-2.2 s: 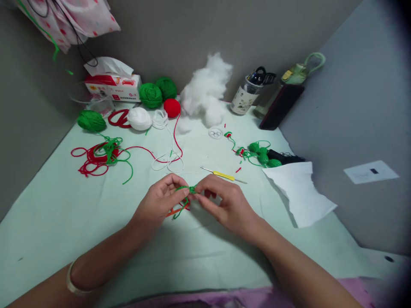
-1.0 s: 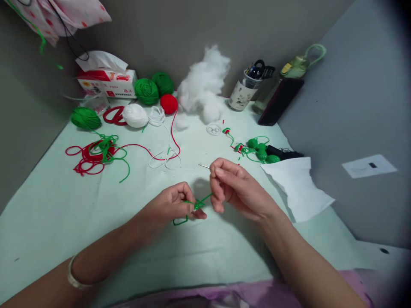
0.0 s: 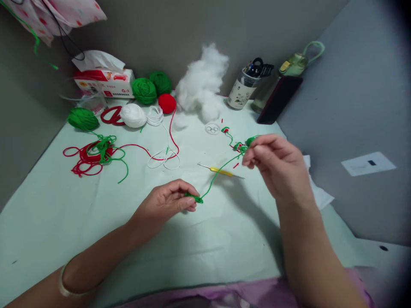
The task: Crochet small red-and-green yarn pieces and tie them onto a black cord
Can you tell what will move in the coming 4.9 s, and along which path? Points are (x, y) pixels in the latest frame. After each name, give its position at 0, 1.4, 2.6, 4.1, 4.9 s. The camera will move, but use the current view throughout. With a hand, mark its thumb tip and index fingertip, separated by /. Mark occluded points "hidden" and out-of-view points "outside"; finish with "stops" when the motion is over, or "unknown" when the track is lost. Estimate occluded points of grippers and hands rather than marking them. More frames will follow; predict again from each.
silver yarn needle: (249, 149) (201, 193) (200, 196) (240, 148) (204, 188)
left hand: (197, 198)/(196, 196) (196, 199)/(197, 195) (196, 200)/(199, 198) (196, 205)/(187, 201) (194, 193)/(193, 190)
right hand: (253, 149)/(253, 147) (213, 185)/(205, 191) (207, 191)/(201, 194) (246, 147)/(245, 154) (213, 182)/(208, 184)

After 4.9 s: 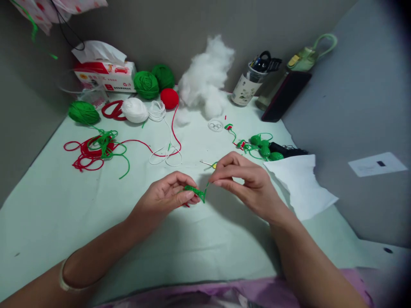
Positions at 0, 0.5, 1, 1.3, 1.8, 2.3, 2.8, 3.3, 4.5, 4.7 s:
small green, white and red crochet piece with yarn tail: (196, 192) (196, 194) (196, 194) (195, 194) (186, 192) (191, 198) (195, 196) (196, 195) (196, 199) (196, 201)
silver yarn needle: (207, 186) (202, 188) (200, 191) (199, 189) (229, 164) (265, 133) (233, 155) (202, 190) (203, 194) (200, 193)
left hand: (197, 190)/(196, 188) (198, 193)/(197, 190) (198, 194)/(199, 192) (196, 193)/(196, 191) (196, 195)/(189, 189) (194, 199)/(189, 194) (198, 198)/(193, 192) (197, 194)/(197, 191) (198, 198)/(199, 190) (198, 199)/(198, 190)
right hand: (218, 180)/(212, 182) (214, 182)/(205, 187) (211, 185)/(203, 190) (205, 187)/(200, 187) (194, 198)/(187, 199) (268, 136)/(263, 145) (240, 157)/(234, 155) (216, 182)/(206, 189) (212, 188)/(205, 191) (208, 191)/(202, 196)

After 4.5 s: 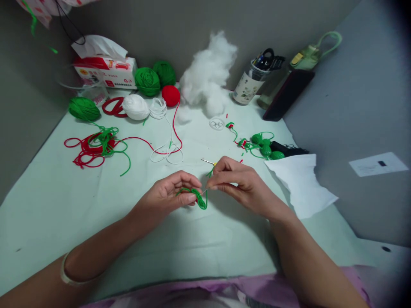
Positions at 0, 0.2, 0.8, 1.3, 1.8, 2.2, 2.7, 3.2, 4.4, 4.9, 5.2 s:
silver yarn needle: (205, 192) (201, 191) (221, 167) (239, 145) (273, 136) hidden hidden hidden hidden hidden (332, 120)
left hand: (200, 195)/(200, 187) (199, 196)/(200, 188) (199, 192)/(194, 187) (199, 200)/(194, 193) (199, 195)/(194, 189) (200, 194)/(198, 188) (199, 194)/(199, 190) (200, 195)/(200, 192) (197, 190)/(189, 185) (199, 193)/(191, 188) (199, 194)/(194, 191)
right hand: (214, 186)/(206, 189) (210, 189)/(203, 193) (198, 193)/(190, 193) (247, 145)/(248, 151) (275, 136)/(276, 136) (214, 184)/(207, 187) (215, 183)/(207, 188) (210, 187)/(202, 189) (201, 193)/(195, 184) (247, 155)/(243, 165) (318, 123)/(321, 130)

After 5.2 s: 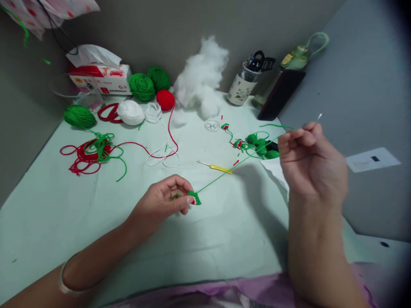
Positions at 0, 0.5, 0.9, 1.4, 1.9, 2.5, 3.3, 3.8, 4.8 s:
silver yarn needle: (319, 119) (202, 187) (200, 188) (200, 189) (194, 186) (209, 177) (233, 163) (196, 189) (195, 189)
left hand: (194, 197)/(190, 194) (194, 195)/(195, 191) (194, 195)/(196, 193) (194, 195)/(196, 194) (192, 192)/(192, 192) (193, 197)/(189, 196) (191, 191)/(190, 192) stops
right hand: (306, 123)/(309, 129) (212, 181)/(203, 185) (214, 179)/(203, 186) (214, 181)/(203, 188) (201, 185)/(195, 185) (201, 192)/(195, 197) (240, 157)/(237, 157) (210, 184)/(200, 187) (209, 186)/(199, 189)

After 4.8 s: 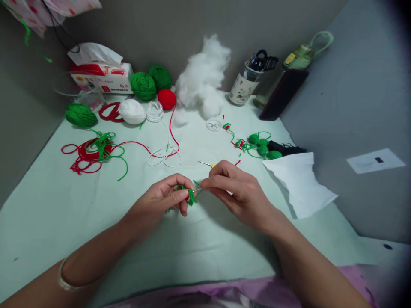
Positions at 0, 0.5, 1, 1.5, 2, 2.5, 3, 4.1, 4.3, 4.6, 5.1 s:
small green, white and red crochet piece with yarn tail: (191, 197) (192, 197) (192, 204) (191, 202) (182, 203) (189, 188) (183, 183) (181, 184) (180, 183) (181, 183) (182, 186)
silver yarn needle: (197, 189) (195, 187) (230, 184) (319, 116) (260, 146) (223, 165) (196, 179) (196, 185) (195, 186) stops
left hand: (191, 190)/(194, 193) (193, 191)/(193, 192) (197, 197)/(191, 198) (195, 193)/(192, 195) (191, 187)/(189, 195) (195, 190)/(192, 186) (188, 186)/(186, 182) (189, 185)/(185, 182) (188, 184)/(184, 182) (187, 185)/(185, 182) (189, 186)/(186, 185)
right hand: (211, 186)/(201, 189) (202, 191)/(194, 189) (224, 177)/(222, 184) (309, 124)/(307, 133) (196, 199)/(188, 203) (195, 186)/(196, 187) (207, 182)/(202, 183) (207, 188)/(202, 194) (207, 189)/(202, 194) (207, 189)/(202, 195) (204, 191)/(200, 198)

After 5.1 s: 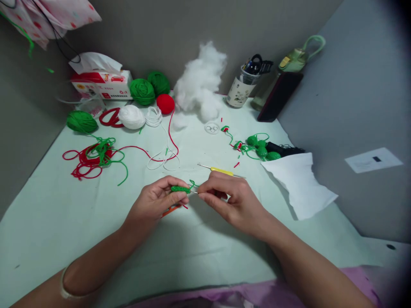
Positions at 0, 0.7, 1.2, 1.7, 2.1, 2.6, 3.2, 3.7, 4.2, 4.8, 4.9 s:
small green, white and red crochet piece with yarn tail: (181, 190) (183, 194) (182, 188) (187, 201) (195, 204) (199, 210) (195, 213) (182, 189) (176, 181) (169, 175) (167, 174)
silver yarn needle: (194, 192) (193, 195) (193, 190) (196, 193) (199, 195) (205, 195) (277, 133) (183, 185) stops
orange thread snips: (171, 210) (171, 210) (171, 210) (171, 210) (171, 210) (171, 210) (171, 210) (171, 210) (171, 210) (161, 216) (168, 216)
left hand: (188, 190)/(186, 188) (192, 194)/(187, 191) (190, 191)/(186, 188) (198, 207)/(193, 208) (198, 209)/(189, 212) (206, 220)/(200, 217) (202, 220)/(200, 220) (189, 190)/(186, 188) (181, 181)/(180, 178) (176, 178)/(172, 168) (174, 177)/(171, 167)
right hand: (203, 194)/(199, 201) (195, 195)/(196, 201) (196, 192)/(192, 191) (194, 201)/(194, 205) (199, 189)/(202, 194) (204, 179)/(207, 188) (271, 129)/(273, 141) (227, 158)/(221, 158) (223, 171)/(218, 172) (175, 217)/(174, 219) (184, 212)/(178, 215)

